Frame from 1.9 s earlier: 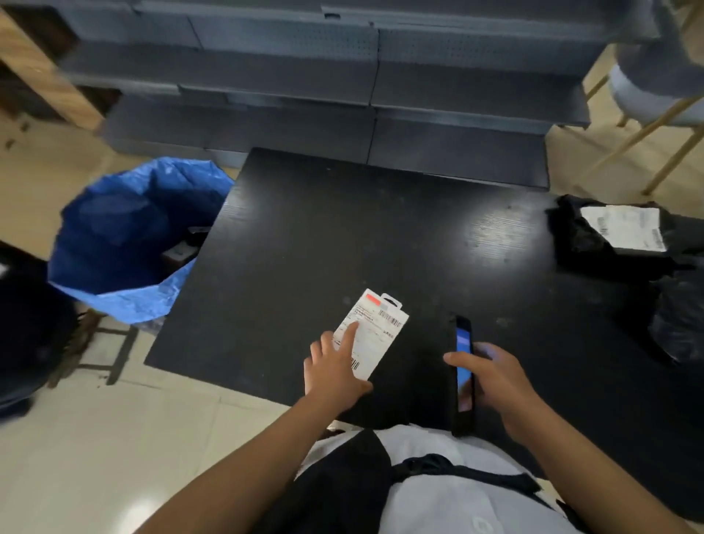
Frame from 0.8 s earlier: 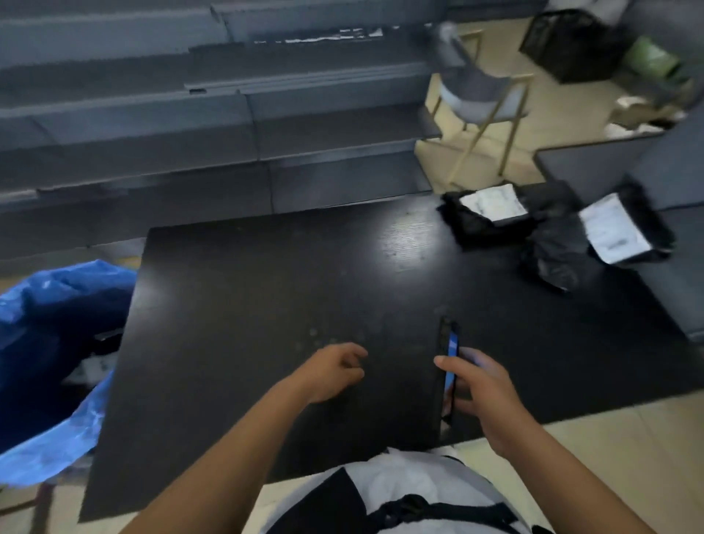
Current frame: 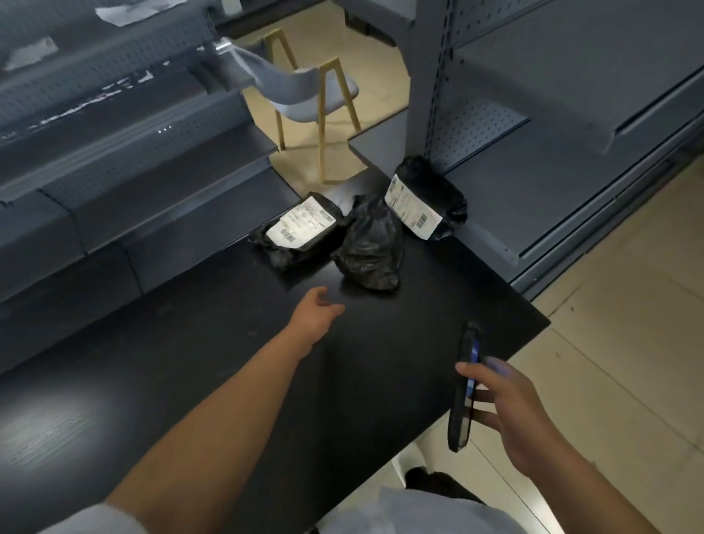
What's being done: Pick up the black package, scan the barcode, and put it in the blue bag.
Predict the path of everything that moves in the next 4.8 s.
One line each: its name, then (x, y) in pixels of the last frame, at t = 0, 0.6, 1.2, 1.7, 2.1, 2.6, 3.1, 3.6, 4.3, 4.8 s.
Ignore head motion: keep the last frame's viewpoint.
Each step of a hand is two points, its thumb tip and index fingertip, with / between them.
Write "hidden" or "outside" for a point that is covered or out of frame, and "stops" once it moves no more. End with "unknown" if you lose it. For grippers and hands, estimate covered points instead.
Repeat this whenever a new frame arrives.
black phone: (464, 388) (506, 356) (401, 327) (364, 369) (366, 384) (337, 422) (310, 483) (284, 510) (256, 494) (239, 449)
black package with white label: (371, 246) (375, 250) (266, 390) (241, 437) (247, 436) (239, 448) (219, 456) (221, 460) (184, 490) (185, 490)
left hand: (343, 307)/(329, 292) (347, 270)/(345, 268) (225, 410)/(216, 406) (290, 459)/(293, 447) (259, 444)/(215, 444) (212, 522)/(238, 467) (223, 477)/(215, 439) (218, 488)/(223, 445) (173, 494)/(182, 453) (222, 497)/(161, 475)
right hand: (455, 366)/(456, 360) (494, 333)/(499, 326) (389, 321)/(386, 313) (350, 370)/(347, 358) (351, 381)/(349, 373) (316, 420)/(323, 402) (290, 521)/(294, 453) outside/(280, 492) (232, 492)/(248, 474) (221, 457)/(225, 437)

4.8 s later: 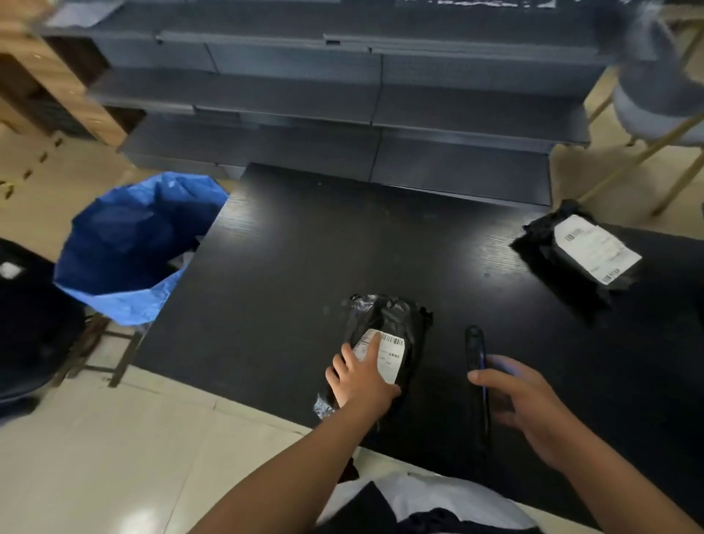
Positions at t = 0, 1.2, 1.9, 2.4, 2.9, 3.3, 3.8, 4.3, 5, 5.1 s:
black phone: (479, 385) (456, 359) outside outside outside (663, 393) (603, 419) (642, 474) outside outside
black package with white label: outside outside outside outside (671, 338) (456, 340) (478, 369) (483, 376) (492, 385) (491, 384)
left hand: (398, 386)/(372, 331) (366, 308)/(379, 296) outside outside outside/(659, 285) (471, 366)/(457, 373) (464, 395)/(465, 399) (476, 377)/(456, 361) (480, 378)/(469, 358) (481, 377)/(468, 358)
right hand: (467, 378)/(464, 363) (443, 352)/(452, 334) outside outside outside (656, 385)/(645, 370) (596, 400)/(586, 386) (603, 465)/(619, 449) outside outside

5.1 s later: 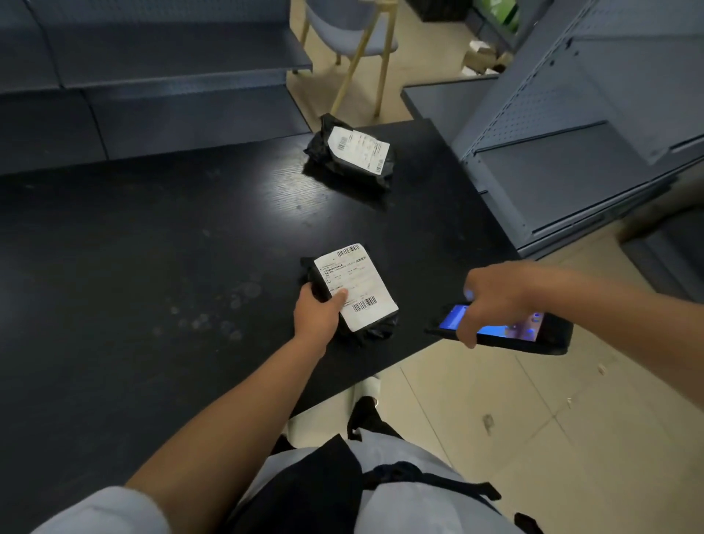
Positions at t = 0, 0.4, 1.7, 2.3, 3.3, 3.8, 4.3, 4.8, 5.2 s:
black phone: (503, 328) (434, 323) (382, 285) (491, 246) (432, 244) (333, 329) (379, 353) (409, 326) (409, 281)
black package with white label: (352, 292) (328, 298) hidden hidden hidden hidden hidden hidden hidden
black package with white label: (353, 153) (353, 153) (353, 153) (353, 153) (301, 236) (240, 329) (253, 331) (250, 321) (291, 313)
left hand: (343, 292)/(326, 284) (314, 298)/(311, 305) (290, 288)/(293, 282) (372, 171)/(354, 185) (282, 259)/(275, 261) (227, 392)/(227, 392) (227, 348)/(294, 328) (269, 311)/(250, 263) (282, 319)/(246, 280)
right hand: (460, 341)/(485, 317) (409, 321)/(409, 306) (372, 271)/(366, 261) (484, 233)/(474, 235) (423, 233)/(420, 234) (325, 315)/(319, 318) (374, 337)/(372, 309) (404, 308)/(395, 300) (398, 271)/(399, 267)

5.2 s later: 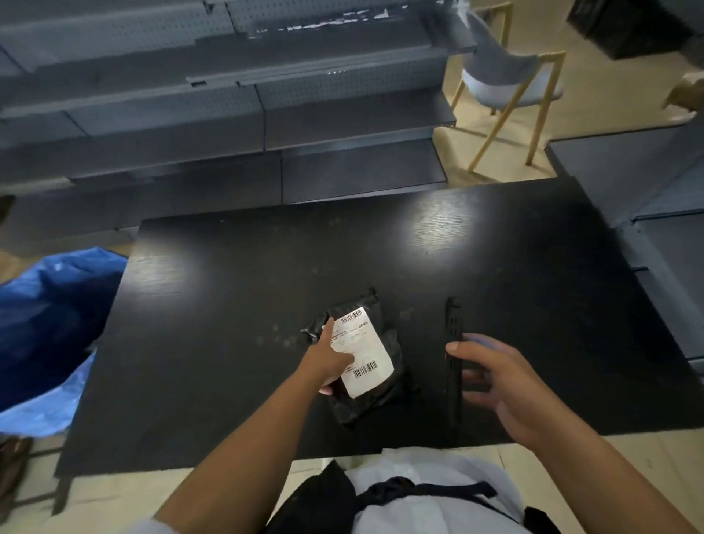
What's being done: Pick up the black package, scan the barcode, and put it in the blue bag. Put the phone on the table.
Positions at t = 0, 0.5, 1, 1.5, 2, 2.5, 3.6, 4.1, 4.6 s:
black phone: (453, 363) (436, 384) (433, 391) (443, 398) (477, 382) (375, 380) (446, 407) (593, 380) (595, 368)
black package with white label: (359, 357) (354, 351) (352, 355) (346, 369) (339, 373) (237, 383) hidden hidden hidden
left hand: (348, 360)/(329, 316) (368, 386)/(345, 348) (356, 393)/(341, 353) (325, 408)/(331, 363) (374, 389)/(327, 350) (265, 390)/(210, 364) (385, 411)/(396, 395) (456, 394)/(464, 381) (472, 403)/(479, 390)
right hand: (445, 349)/(445, 346) (406, 400)/(432, 375) (394, 410)/(417, 382) (412, 397)/(437, 393) (462, 367)/(465, 341) (354, 380)/(359, 344) (426, 390)/(453, 370) (564, 367)/(594, 369) (570, 364)/(617, 351)

